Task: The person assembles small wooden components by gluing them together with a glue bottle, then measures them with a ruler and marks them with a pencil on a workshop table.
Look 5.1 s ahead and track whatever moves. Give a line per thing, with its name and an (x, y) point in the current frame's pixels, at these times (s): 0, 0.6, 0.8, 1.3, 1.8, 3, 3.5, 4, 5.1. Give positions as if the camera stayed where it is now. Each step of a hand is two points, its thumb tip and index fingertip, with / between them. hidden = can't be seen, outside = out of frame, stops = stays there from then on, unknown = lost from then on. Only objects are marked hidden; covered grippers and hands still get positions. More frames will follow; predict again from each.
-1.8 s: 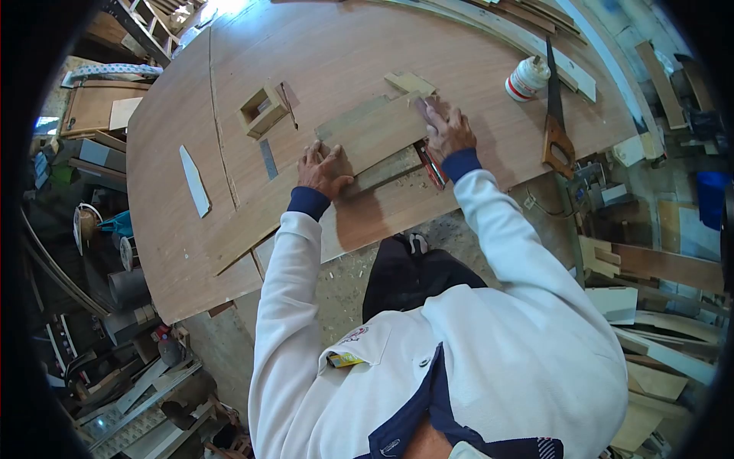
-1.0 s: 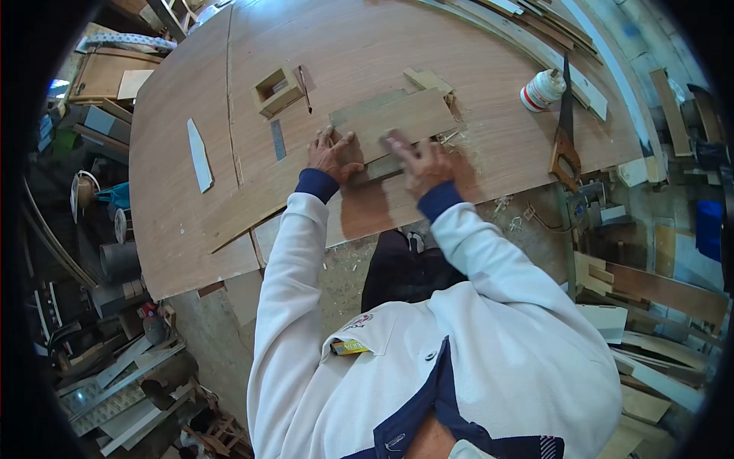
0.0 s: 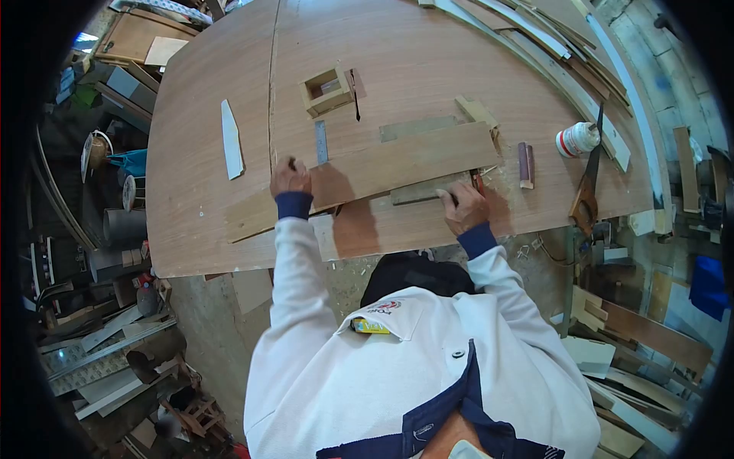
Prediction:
metal try square ruler: (322, 151) (322, 151) (322, 151) (322, 151) (325, 214) (359, 163) (407, 144) (432, 145) (429, 140)
black pencil: hidden hidden hidden (342, 205) (342, 205) hidden hidden (511, 214) (487, 190)
left hand: (298, 161)/(296, 161) (328, 225)/(321, 217) (328, 226)/(317, 214) (319, 229)/(310, 206) (319, 241)/(320, 226) (348, 226)/(355, 203) (391, 198)/(396, 179) (421, 186)/(422, 172) (429, 186)/(431, 157)
right hand: (439, 196)/(449, 193) (387, 177)/(377, 126) (390, 190)/(369, 144) (387, 189)/(366, 145) (387, 182)/(368, 138) (330, 220)/(332, 208) (359, 236)/(355, 225) (493, 245)/(492, 231) (493, 194)/(484, 197)

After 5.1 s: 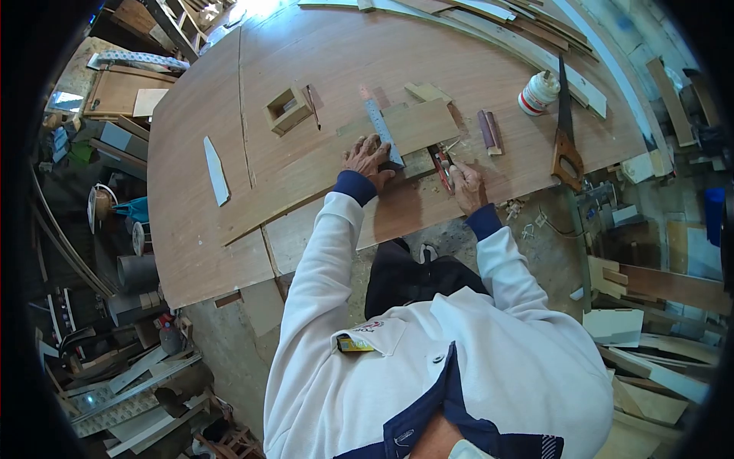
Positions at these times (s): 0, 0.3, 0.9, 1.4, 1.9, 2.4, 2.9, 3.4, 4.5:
black pencil: (447, 164) (450, 161) hidden hidden hidden hidden hidden (444, 177) (425, 121)
left hand: (391, 174)/(388, 146) (390, 174)/(388, 145) (393, 175)/(387, 145) (395, 174)/(390, 143) (393, 174)/(391, 144) (391, 174)/(389, 144) (391, 175)/(388, 143) (391, 174)/(383, 135) (390, 175)/(380, 130)
right hand: (453, 166)/(448, 172) (454, 166)/(452, 175) (401, 172)/(408, 158) (404, 169)/(409, 154) (403, 168)/(407, 153) (402, 169)/(409, 155) (403, 167)/(408, 156) (437, 146)/(428, 137) (410, 111)/(406, 111)

